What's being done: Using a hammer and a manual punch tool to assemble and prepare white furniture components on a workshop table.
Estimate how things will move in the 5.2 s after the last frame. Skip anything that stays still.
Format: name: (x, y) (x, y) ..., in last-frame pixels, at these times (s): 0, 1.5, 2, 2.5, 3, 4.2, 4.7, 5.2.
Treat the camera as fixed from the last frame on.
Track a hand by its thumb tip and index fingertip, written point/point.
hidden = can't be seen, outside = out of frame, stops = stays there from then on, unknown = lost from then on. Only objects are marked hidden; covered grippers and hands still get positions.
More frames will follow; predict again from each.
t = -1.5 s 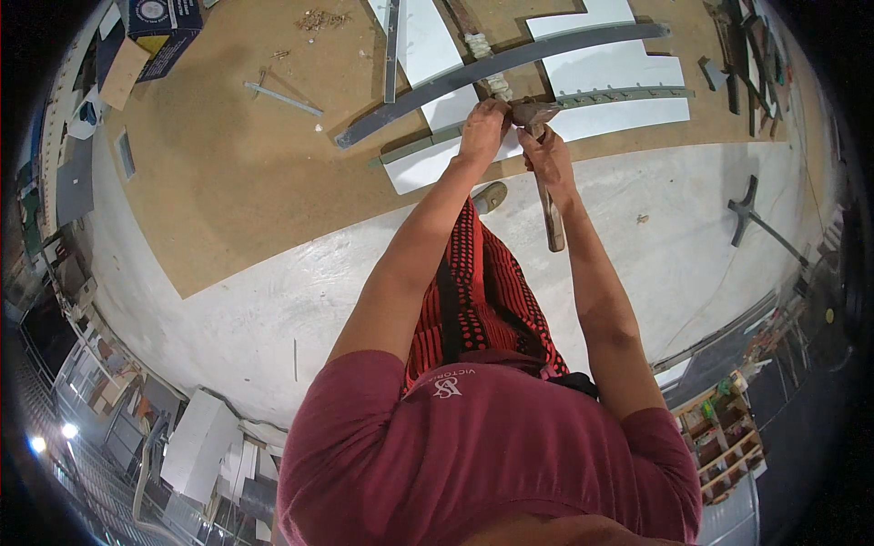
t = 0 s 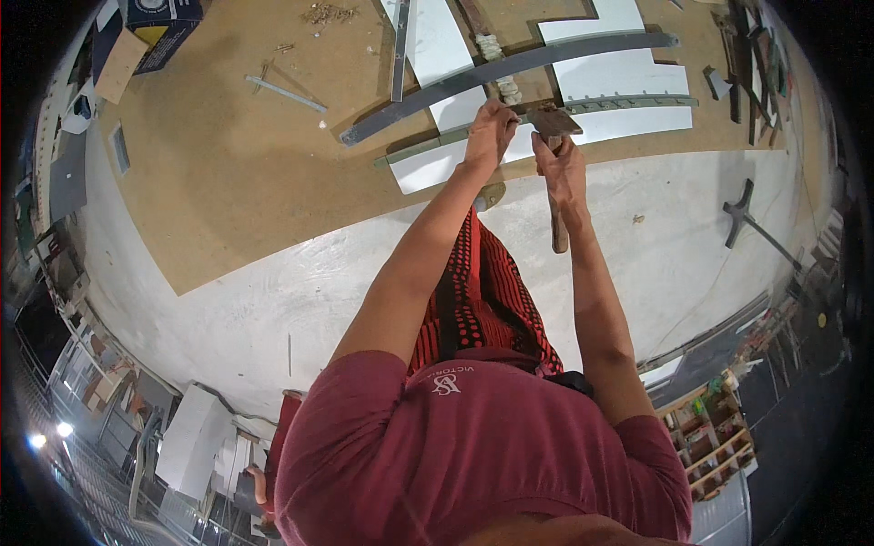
hammer with wooden handle: (554, 164) hidden (495, 340) (483, 332) (472, 337) (461, 318) (464, 314) (498, 232)
left hand: (514, 126)/(515, 118) (345, 54)/(346, 55) (362, 12)/(352, 15) (331, 24)/(331, 23) (348, 24)/(343, 30) (484, 118)/(482, 116) (485, 118)/(486, 118) (493, 130)/(494, 127)
right hand: (534, 137)/(543, 145) (530, 324)/(536, 326) (487, 346)/(488, 352) (471, 349)/(465, 351) (463, 333)/(451, 336) (453, 313)/(439, 315) (458, 307)/(455, 311) (496, 211)/(501, 211)

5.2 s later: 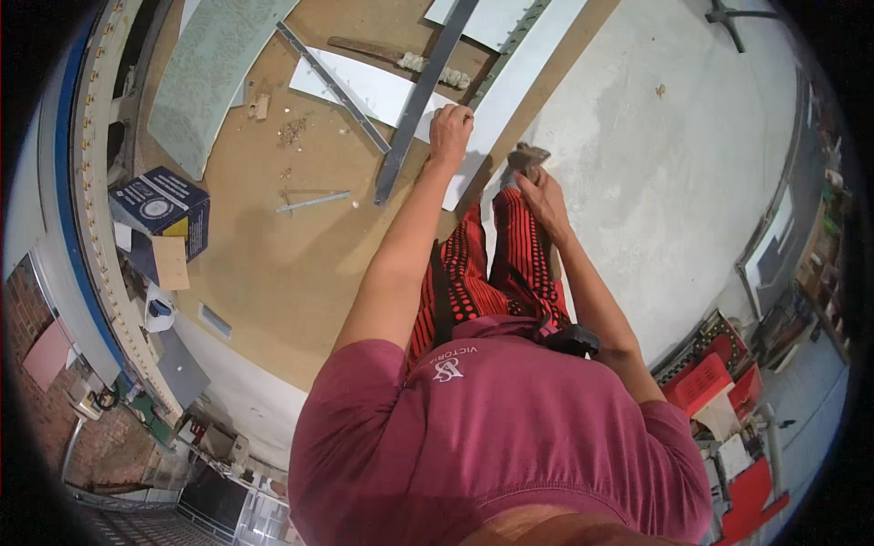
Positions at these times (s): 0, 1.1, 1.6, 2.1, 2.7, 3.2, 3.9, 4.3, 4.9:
hammer with wooden handle: (535, 188) (505, 145) (545, 212) (545, 235) (542, 241) (537, 236) (537, 234) (542, 238) (540, 241)
left hand: (470, 118)/(468, 115) (472, 121)/(471, 112) (402, 132)/(398, 123) (294, 170)/(291, 168) (308, 124)/(306, 127) (325, 154)/(322, 150) (448, 146)/(446, 144) (453, 135)/(449, 130) (456, 129)/(456, 127)
right hand: (519, 174)/(526, 171) (481, 130)/(492, 133) (525, 197)/(537, 196) (529, 233)/(544, 230) (525, 240)/(540, 239) (523, 236)/(537, 234) (528, 233)/(540, 231) stops

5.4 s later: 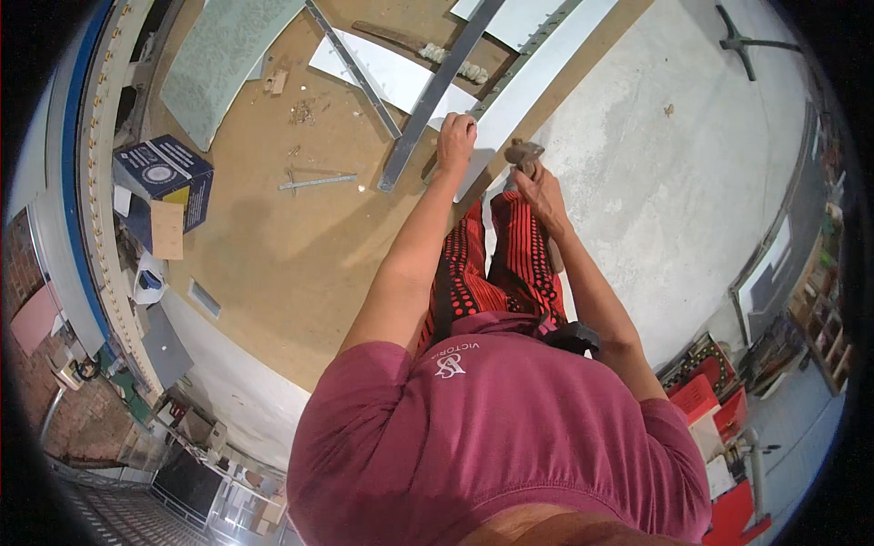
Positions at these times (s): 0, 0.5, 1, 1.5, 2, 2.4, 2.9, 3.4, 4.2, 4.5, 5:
hammer with wooden handle: (533, 183) (511, 151) (510, 154) (558, 215) (558, 245) (554, 249) (555, 243) (556, 247) (502, 162) stops
left hand: (475, 124)/(474, 121) (476, 129)/(476, 123) (476, 129)/(475, 125) (430, 122)/(428, 113) (329, 101)/(325, 107) (323, 83)/(318, 92) (452, 142)/(448, 140) (452, 145)/(449, 144) (460, 151)/(456, 144) stops
right hand: (517, 170)/(524, 167) (488, 134)/(497, 138) (485, 139)/(495, 138) (536, 201)/(548, 196) (544, 244)/(557, 243) (544, 249)/(555, 250) (544, 242)/(557, 243) (545, 245)/(556, 245) (474, 158)/(489, 156) stops

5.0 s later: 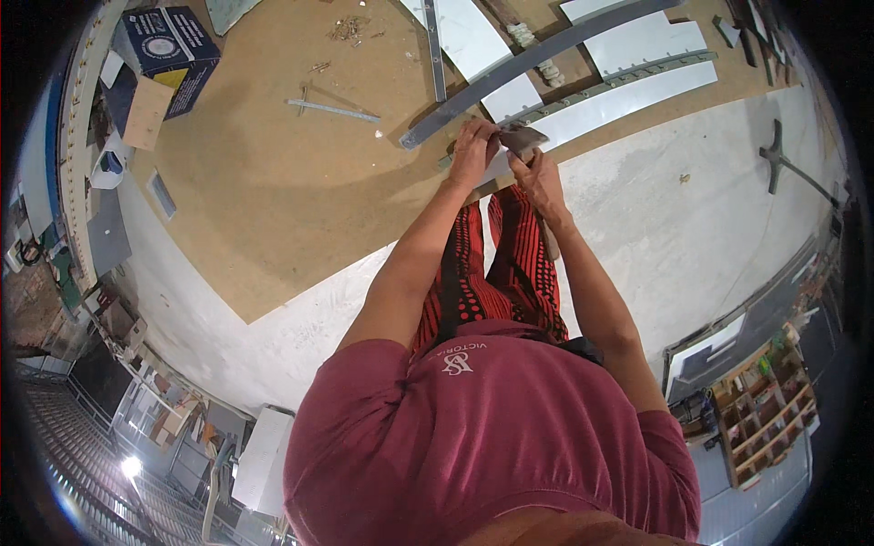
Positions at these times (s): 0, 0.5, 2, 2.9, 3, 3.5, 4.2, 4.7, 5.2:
hammer with wooden handle: (530, 171) (561, 226) hidden hidden (398, 292) (275, 257) (254, 254) (264, 246) (253, 242)
long green strip with nails: (584, 94) (584, 94) (352, 175) (223, 212) (226, 215) (233, 216) stops
left hand: (493, 140)/(492, 131) (497, 140)/(494, 130) (346, 252)/(334, 245) (257, 252)/(248, 249) (258, 250)/(250, 248) (266, 248)/(255, 246) stops
right hand: (506, 155)/(520, 153) (548, 211)/(556, 212) unknown

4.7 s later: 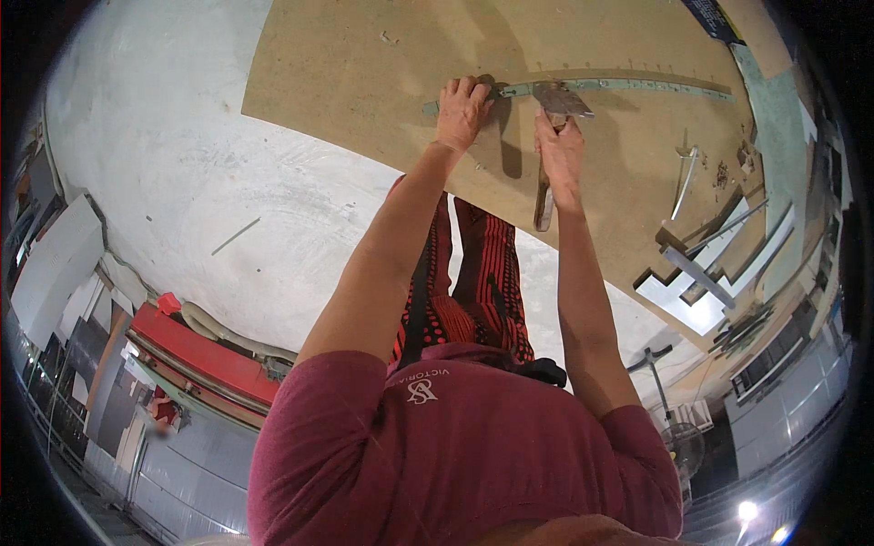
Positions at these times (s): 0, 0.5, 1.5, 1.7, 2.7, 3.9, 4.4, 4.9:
hammer with wooden handle: (553, 139) (580, 138) (595, 136) (637, 134) (644, 130) (684, 133) (676, 134) (668, 131)
right hand: (540, 112)/(544, 121) (570, 109)/(569, 131) (588, 111)/(586, 128) (631, 102)/(623, 125) (641, 96)/(638, 113) (685, 102)/(680, 116) (680, 105)/(671, 121) (674, 102)/(668, 116)

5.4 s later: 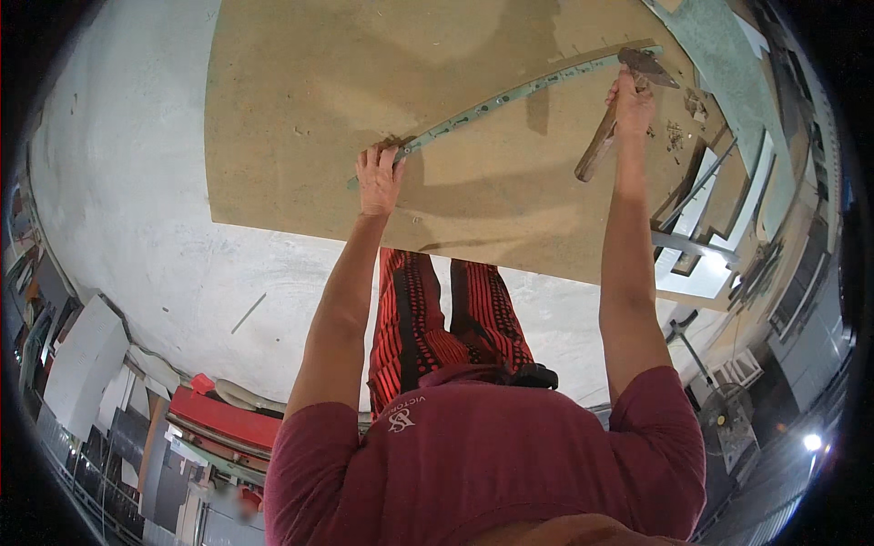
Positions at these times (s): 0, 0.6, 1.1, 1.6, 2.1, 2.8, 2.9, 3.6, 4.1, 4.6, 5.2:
hammer with wooden handle: (624, 102) (643, 100) (646, 104) (655, 93) (591, 239) (510, 289) (510, 290) (516, 294) (515, 276) (531, 192) (523, 175)
long green strip with nails: (501, 100) (504, 98) (510, 98) (517, 92) (538, 83) (533, 72) (535, 71) (522, 75) (511, 72) stops
left hand: (402, 161)/(396, 146) (401, 160)/(394, 145) (398, 163)/(392, 147) (397, 160)/(389, 144) (394, 160)/(390, 145) (394, 149)/(389, 135) (393, 145)/(388, 132) (395, 134)/(393, 123) (392, 126)/(386, 120) (389, 120)/(381, 113) (388, 121)/(383, 108)
right hand: (622, 69)/(619, 81) (645, 68)/(638, 83) (641, 73)/(640, 84) (649, 62)/(645, 75) (589, 206)/(587, 214) (505, 269)/(510, 268) (503, 271)/(509, 270) (508, 273)/(513, 273) (508, 267)/(520, 267) (519, 185)/(536, 175) (516, 173)/(535, 154)

